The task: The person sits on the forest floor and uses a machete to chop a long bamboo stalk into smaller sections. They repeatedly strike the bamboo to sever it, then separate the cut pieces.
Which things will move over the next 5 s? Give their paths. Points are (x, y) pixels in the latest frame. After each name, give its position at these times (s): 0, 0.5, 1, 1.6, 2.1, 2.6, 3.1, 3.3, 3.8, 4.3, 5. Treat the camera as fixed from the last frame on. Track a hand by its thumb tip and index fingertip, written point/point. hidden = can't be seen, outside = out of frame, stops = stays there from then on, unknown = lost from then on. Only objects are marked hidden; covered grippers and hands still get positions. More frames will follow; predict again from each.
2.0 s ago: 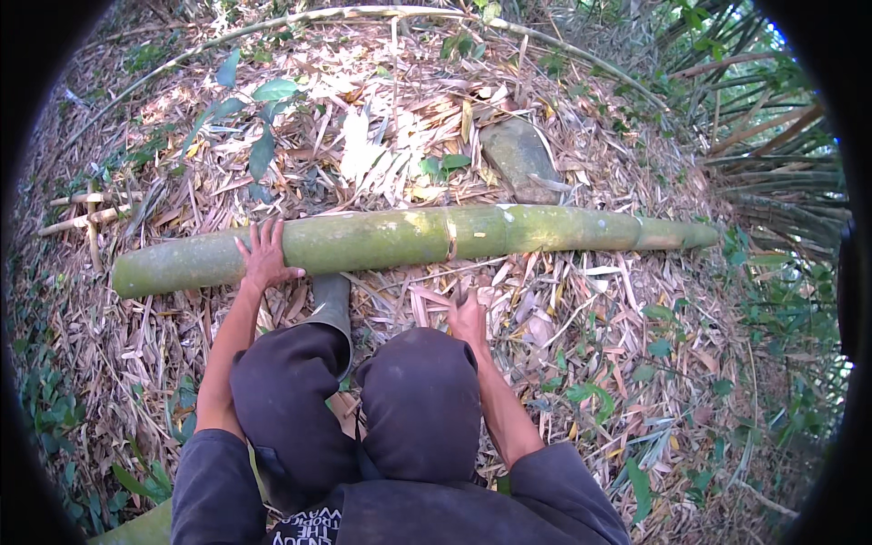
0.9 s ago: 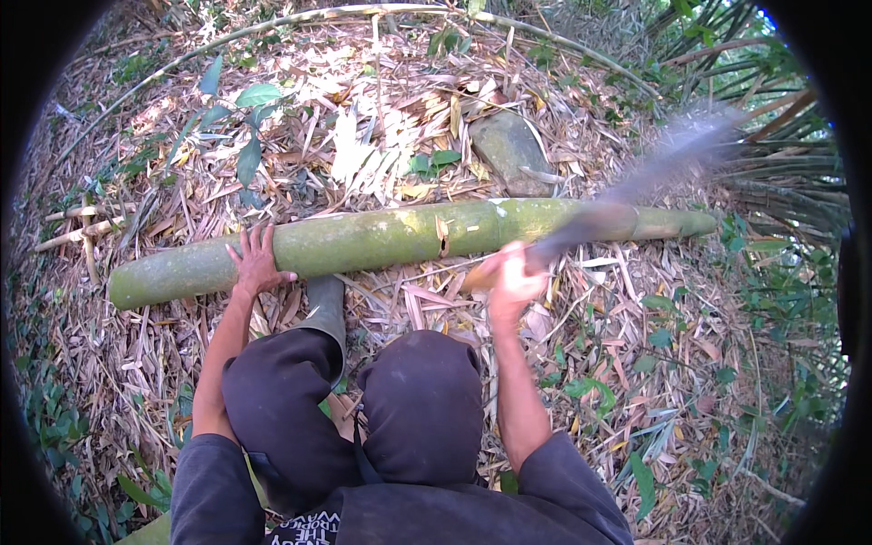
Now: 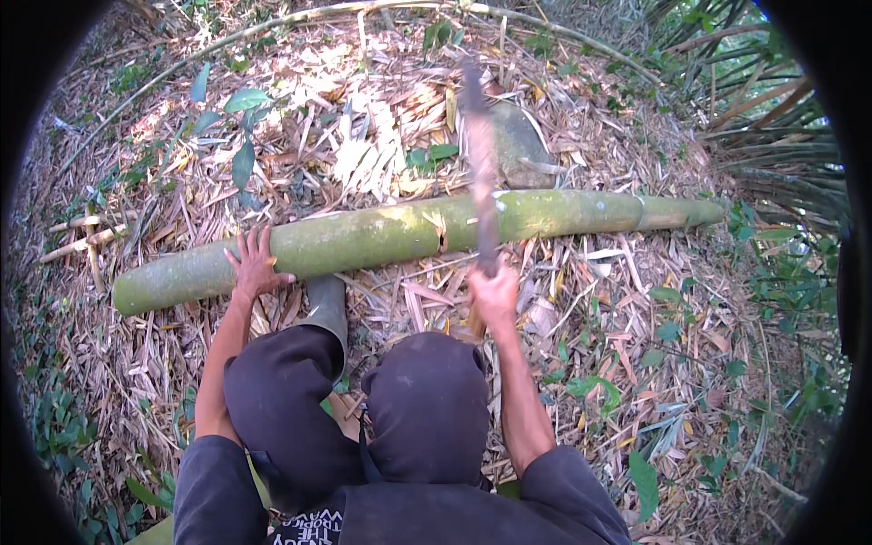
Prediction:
machete with wooden handle: (482, 191) (460, 231) (467, 221) (446, 209) (413, 165) (402, 150) (502, 165) (666, 232) (626, 139) (454, 229) (461, 222)
thick green bamboo stalk: (416, 229) (418, 229) (419, 237) (416, 232) (413, 227) (409, 231) (410, 230) (410, 230) (415, 230) (420, 230) (384, 235)
right hand: (473, 271)/(476, 270) (459, 307)/(458, 309) (454, 305)/(459, 305) (452, 289)/(460, 280) (433, 272)/(441, 259) (425, 267)/(435, 254) (473, 261)/(477, 249) (528, 218)/(517, 227) (502, 216)/(513, 214) (459, 300)/(463, 299) (454, 293)/(465, 284)

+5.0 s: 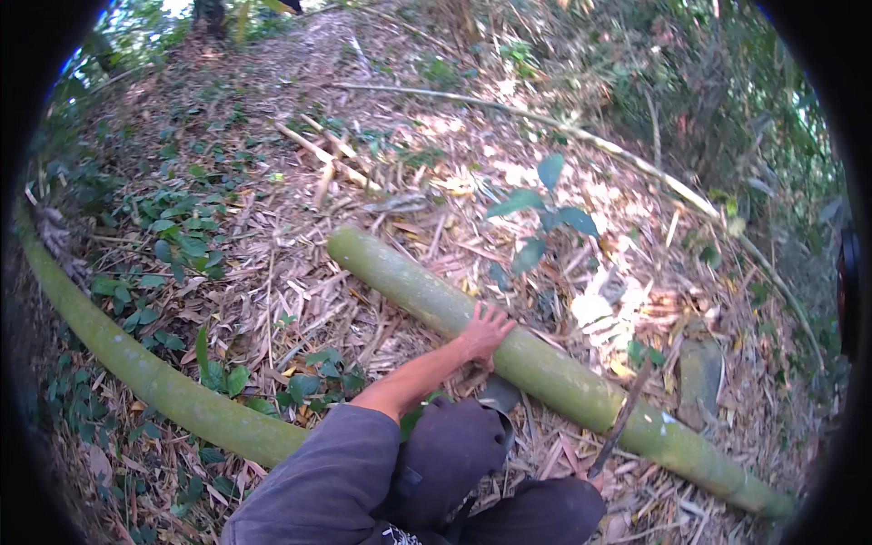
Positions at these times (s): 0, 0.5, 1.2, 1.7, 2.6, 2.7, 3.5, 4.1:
machete with wooden handle: (623, 416) (669, 374) (678, 356) (679, 387) (741, 493) (623, 424) (619, 407) (629, 405)
thick green bamboo stalk: (572, 388) (582, 404) stops
left hand: (485, 363)/(513, 315) (474, 378)/(499, 333) (479, 376)/(499, 334) stops
right hand: (578, 463)/(588, 462) (619, 449)/(626, 451) (618, 431)/(631, 426) (622, 448)/(625, 449) (659, 459)/(664, 458) (573, 480)/(571, 482) (584, 466)/(592, 467) (592, 459)/(592, 461)

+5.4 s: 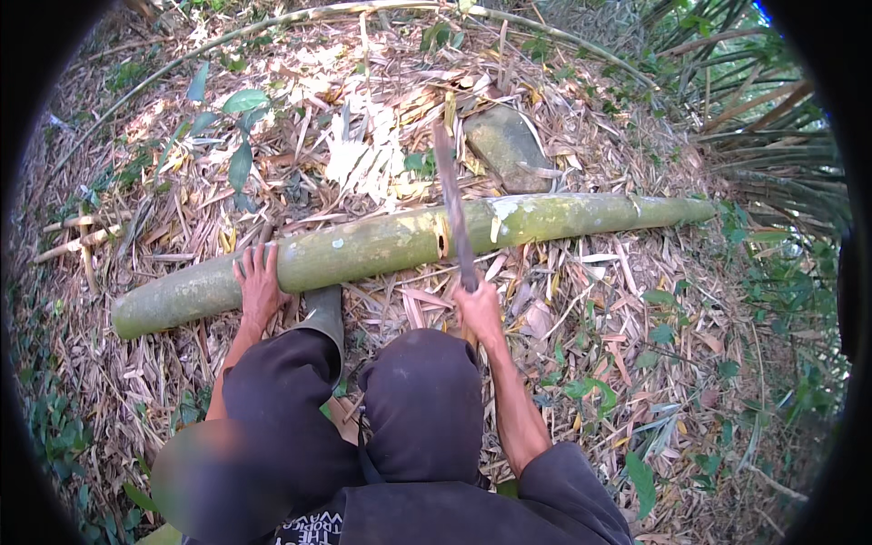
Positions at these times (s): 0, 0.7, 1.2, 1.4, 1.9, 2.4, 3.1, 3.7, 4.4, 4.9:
machete with wooden handle: (455, 211) (464, 126) (436, 190) (530, 102) (454, 192) (457, 237) (449, 233) (525, 191) (505, 208) (620, 147)
right hand: (457, 293)/(458, 295) (451, 244)/(459, 243) (446, 276)/(452, 274) (443, 235)/(456, 230) (450, 285)/(452, 279) (457, 308)/(455, 311) (449, 303)/(451, 307) (469, 260)/(478, 250) (475, 267)/(477, 264) (466, 189)/(477, 188)

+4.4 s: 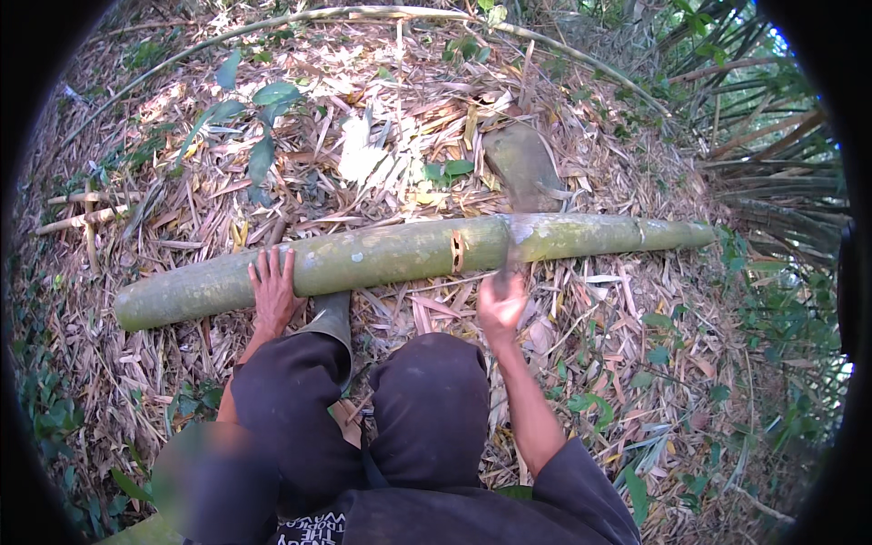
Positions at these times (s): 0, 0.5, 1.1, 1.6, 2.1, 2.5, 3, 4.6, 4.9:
machete with wooden handle: (518, 225) (635, 179) (633, 152) (461, 243) (465, 243) (674, 221) (496, 215) (464, 236) (544, 143)
right hand: (486, 280)/(487, 277) (489, 207)/(500, 207) (469, 254)/(477, 256) (470, 314)/(476, 311) (468, 308)/(466, 314) (551, 220)/(558, 220) (492, 287)/(495, 284) (466, 310)/(464, 310) (495, 240)/(505, 235)

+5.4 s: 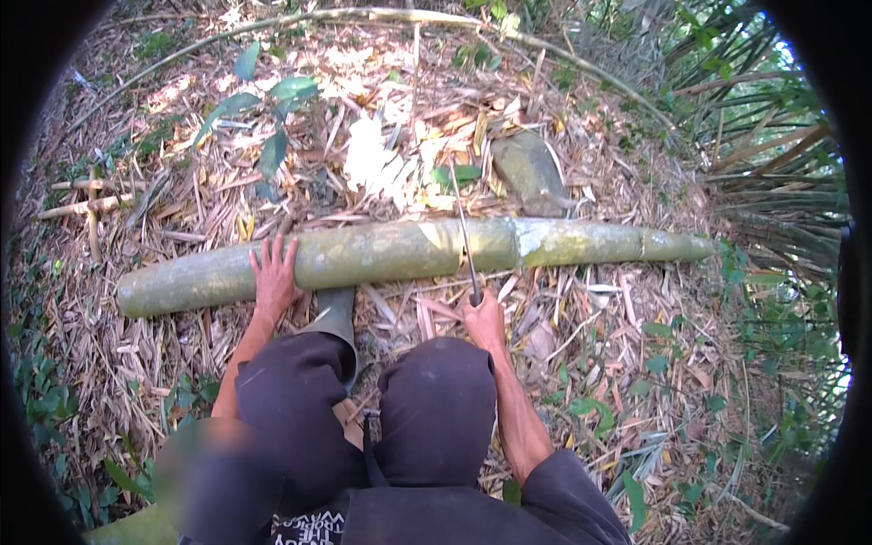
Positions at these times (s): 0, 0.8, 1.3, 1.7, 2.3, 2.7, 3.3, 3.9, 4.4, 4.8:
machete with wooden handle: (465, 234) (507, 204) (478, 251) (657, 246) (470, 248) (655, 189) (583, 158) (554, 178) (468, 238) (536, 251)
right hand: (470, 303)/(477, 298) (491, 285)/(496, 278) (469, 325)/(472, 329) (521, 270)/(522, 269) (475, 317)/(476, 320) (533, 213)/(539, 210) (506, 229)/(515, 234) (512, 269)/(516, 266) (471, 314)/(473, 314) (486, 276)/(485, 275)

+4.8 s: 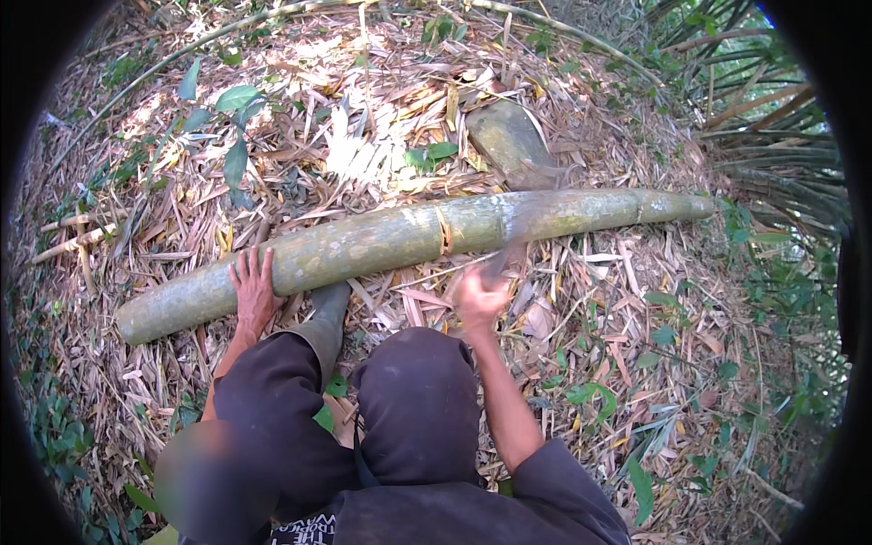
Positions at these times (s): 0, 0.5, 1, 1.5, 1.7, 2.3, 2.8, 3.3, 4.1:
machete with wooden handle: (518, 232) (682, 290) (556, 160) (451, 231) (571, 153) (460, 231) (450, 238) (701, 224) (497, 197)
right hand: (466, 264)/(465, 263) (547, 207)/(553, 221) (493, 242)/(509, 239) (454, 306)/(458, 301) (519, 219)/(518, 228) (477, 291)/(481, 294) (460, 302)/(470, 299) (575, 147)/(601, 145) (476, 251)/(479, 244)

